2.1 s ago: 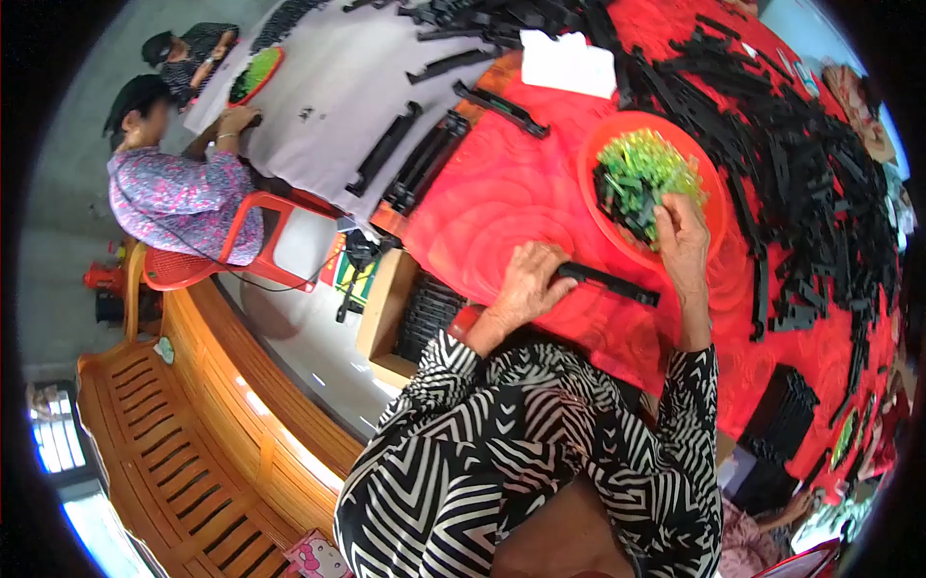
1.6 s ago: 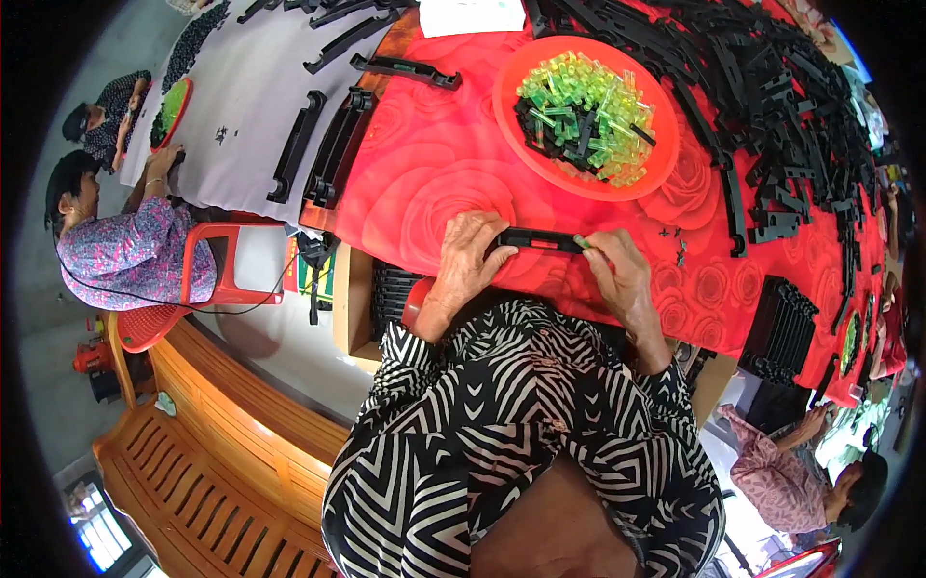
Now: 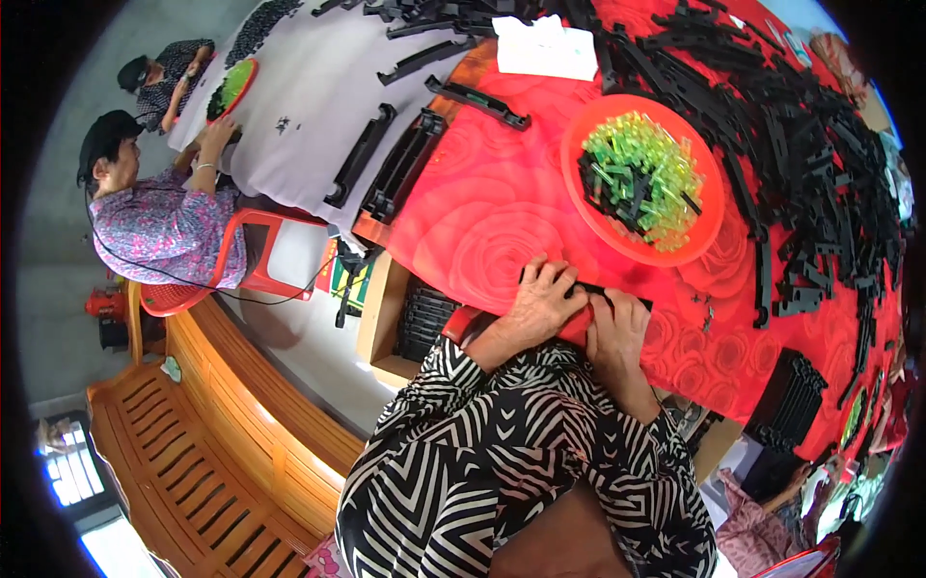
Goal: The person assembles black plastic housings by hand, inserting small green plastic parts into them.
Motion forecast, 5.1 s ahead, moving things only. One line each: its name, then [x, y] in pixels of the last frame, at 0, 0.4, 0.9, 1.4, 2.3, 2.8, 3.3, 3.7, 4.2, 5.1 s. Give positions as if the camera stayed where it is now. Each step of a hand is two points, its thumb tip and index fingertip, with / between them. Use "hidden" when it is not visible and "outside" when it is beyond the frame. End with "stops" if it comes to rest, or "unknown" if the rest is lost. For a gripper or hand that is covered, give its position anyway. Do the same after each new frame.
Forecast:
left hand: [572, 306]/[578, 292] [575, 304]/[577, 292] [566, 307]/[573, 292] [565, 309]/[572, 294] [564, 312]/[572, 293] [563, 314]/[572, 295] [562, 311]/[569, 292] [560, 297]/[572, 276] [558, 298]/[568, 269] [543, 293]/[557, 269]
right hand: [594, 320]/[598, 293] [597, 315]/[599, 294] [593, 306]/[599, 296] [590, 309]/[595, 301] [587, 308]/[591, 299] [585, 307]/[591, 301] [585, 307]/[588, 297] [639, 300]/[644, 286] [621, 315]/[637, 293] [706, 285]/[714, 281]

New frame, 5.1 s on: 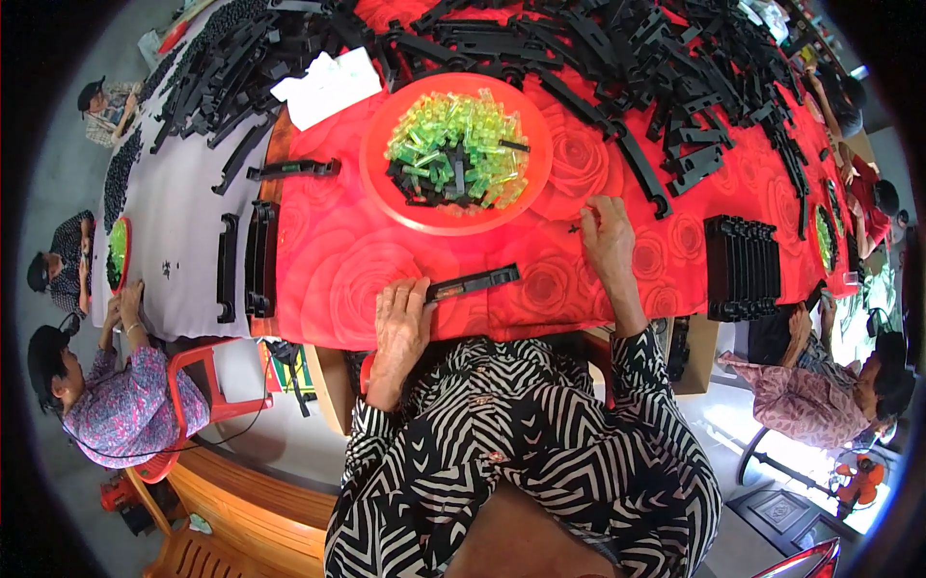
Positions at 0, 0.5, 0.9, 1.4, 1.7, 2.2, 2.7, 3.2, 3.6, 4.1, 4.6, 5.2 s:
long black plastic housing: [454, 288] [458, 280] [459, 281] [449, 291] [431, 299] [440, 297] [446, 295] stops
small green plastic vial: [451, 290] [457, 284] [458, 284] [447, 295] [435, 300] hidden hidden hidden hidden hidden hidden hidden
small green plastic vial: hidden hidden hidden [486, 98] [454, 278] hidden hidden hidden hidden hidden [449, 292] hidden
left hand: [427, 305]/[424, 278] [439, 298]/[426, 271] [441, 299]/[430, 272] [434, 307]/[417, 276] [404, 309]/[391, 297] [425, 310]/[414, 297] [445, 313]/[431, 299] [447, 303]/[437, 294] [449, 304]/[444, 297] [448, 308]/[445, 302] [452, 305]/[436, 287] [462, 299]/[455, 294]
right hand: [584, 210]/[591, 202] [501, 148]/[496, 140] [498, 151]/[501, 139] [499, 140]/[495, 117] [455, 283]/[453, 269] [450, 304]/[439, 295] [451, 310]/[442, 300] [449, 299]/[438, 287] [458, 309]/[448, 298] [456, 319]/[444, 303] [464, 289]/[460, 280] [467, 290]/[461, 283]

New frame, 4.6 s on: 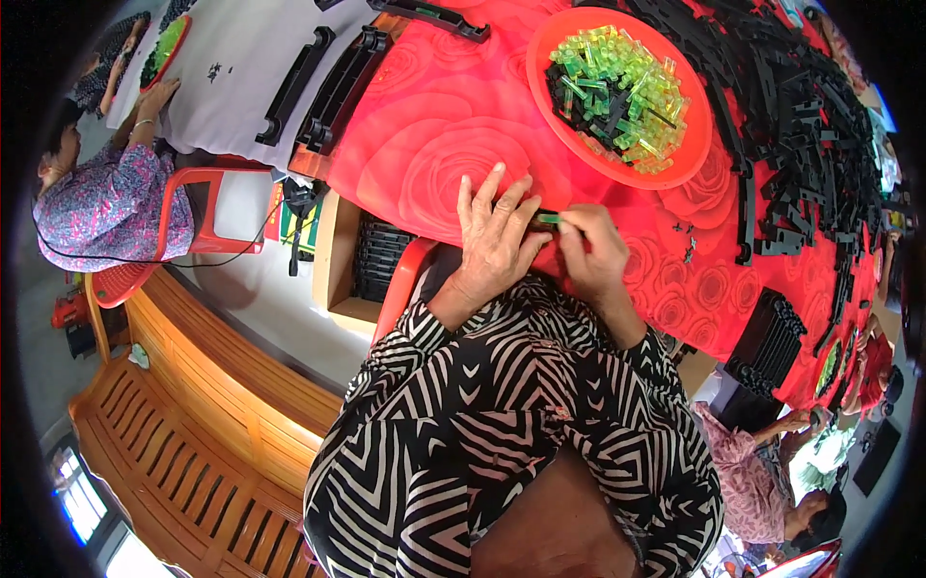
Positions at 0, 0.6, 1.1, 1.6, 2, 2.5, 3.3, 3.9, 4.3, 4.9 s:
long black plastic housing: [544, 220] [540, 216] [540, 217] [541, 215] [537, 222] [510, 158] [531, 184] [535, 214] stops
small green plastic vial: hidden hidden hidden [539, 218] [527, 195] [507, 160] [524, 210] [535, 217] stops
small green plastic vial: [547, 218] hidden hidden [612, 226] [652, 252] [641, 240] [611, 247] [628, 247] [620, 254] [617, 247]
left hand: [538, 232]/[535, 207] [549, 231]/[548, 224] [548, 230]/[544, 220] [504, 225]/[501, 187] [501, 233]/[510, 198] [481, 194]/[505, 169] [489, 222]/[500, 206] [505, 227]/[502, 191] [453, 190]/[465, 179] [502, 232]/[493, 189]
right hand: [563, 224]/[566, 213] [564, 226]/[565, 216] [556, 236]/[554, 221] [628, 217]/[629, 209] [667, 240]/[666, 233] [655, 231]/[650, 227] [627, 232]/[622, 230] [644, 241]/[638, 237] [637, 252]/[632, 246] [630, 245]/[627, 236]

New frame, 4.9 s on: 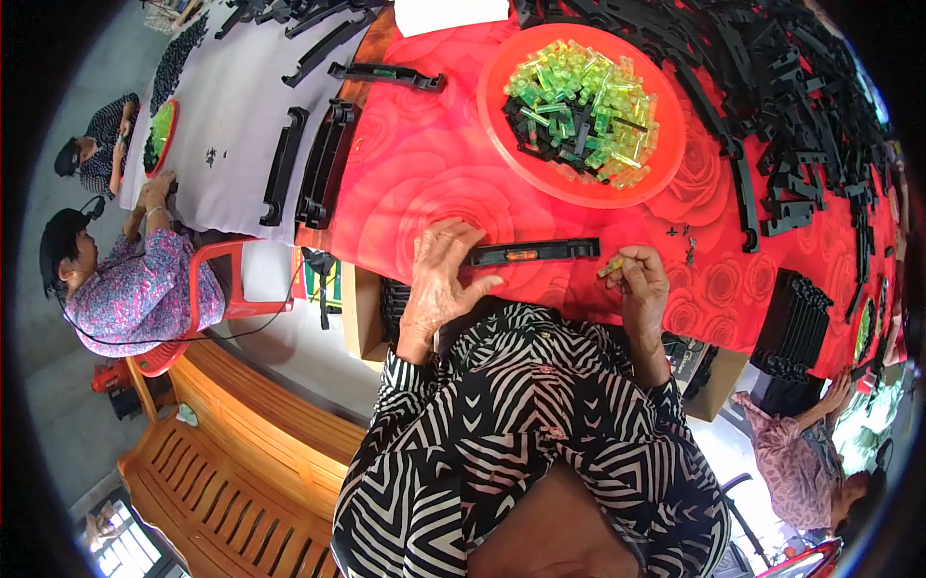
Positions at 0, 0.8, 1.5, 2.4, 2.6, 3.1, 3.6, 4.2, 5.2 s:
long black plastic housing: [522, 251] [543, 237] [546, 234] [543, 239] stops
small green plastic vial: [522, 254] [541, 240] [545, 237] [543, 242] [543, 242] [543, 242] hidden hidden hidden
small green plastic vial: [609, 267] [655, 224] stops
small flat black plastic clip: [631, 124] [631, 124] [602, 176] [545, 272] [544, 277] [554, 288] [539, 242] [534, 244] [544, 245]
left hand: [496, 273]/[479, 233] [515, 249]/[515, 219] [519, 246]/[515, 212] [529, 259]/[531, 259] [524, 259]/[527, 263] [541, 281]/[538, 284] [514, 259]/[515, 240] [517, 258]/[519, 241] [528, 259]/[528, 243]
right hand: [628, 259]/[624, 250] [682, 192]/[685, 181] [635, 114]/[634, 110] [561, 273]/[561, 259] [560, 289]/[565, 273] [579, 299]/[573, 287] [570, 258]/[566, 251] [563, 263]/[557, 254] [563, 242]/[573, 230]

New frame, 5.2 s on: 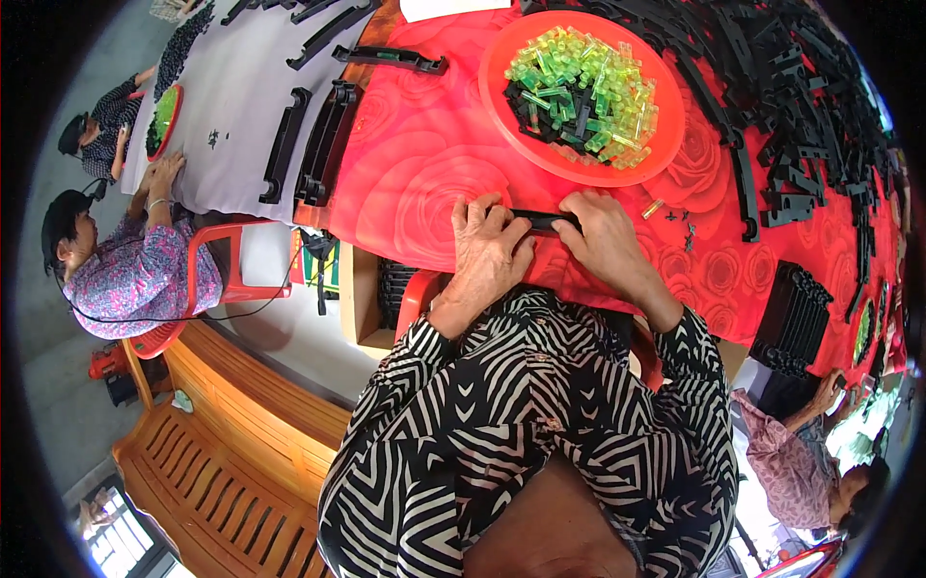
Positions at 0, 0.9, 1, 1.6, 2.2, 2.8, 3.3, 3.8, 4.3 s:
left hand: [526, 241]/[526, 226] [524, 237]/[526, 228] [524, 237]/[526, 228] [524, 236]/[529, 229] [520, 239]/[530, 228] [522, 235]/[526, 223] [517, 223]/[511, 200] [524, 228]/[522, 212] [524, 227]/[513, 218]
right hand: [561, 224]/[570, 213] [557, 226]/[561, 217] [557, 225]/[559, 216] [570, 241]/[567, 225] [556, 243]/[560, 224] stops

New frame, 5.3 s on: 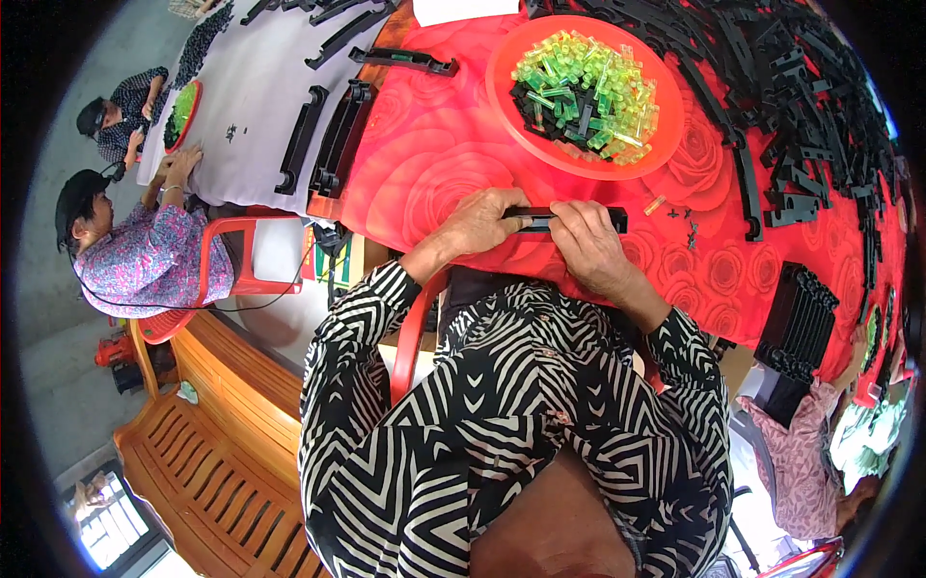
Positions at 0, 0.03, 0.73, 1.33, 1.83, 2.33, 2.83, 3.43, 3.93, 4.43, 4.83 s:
long black plastic housing: [544, 218] [544, 218] [546, 218] [558, 225] [558, 237] [558, 232] [553, 233] stops
small flat black plastic clip: [540, 224] [540, 224] [546, 224] [558, 232] [557, 246] [558, 241] [552, 240] stops
left hand: [527, 224]/[523, 213] [527, 224]/[523, 213] [532, 225]/[521, 212] [537, 234]/[527, 223] [540, 243]/[528, 232] [536, 240]/[531, 226] [532, 243]/[533, 231] [525, 243]/[531, 232] [523, 242]/[531, 229] [524, 243]/[530, 230] [533, 243]/[539, 227]
right hand: [560, 242]/[557, 221] [560, 242]/[557, 222] [569, 239]/[567, 216] [594, 227]/[610, 192] [582, 243]/[590, 220] [583, 235]/[589, 217] [577, 238]/[588, 221] stops

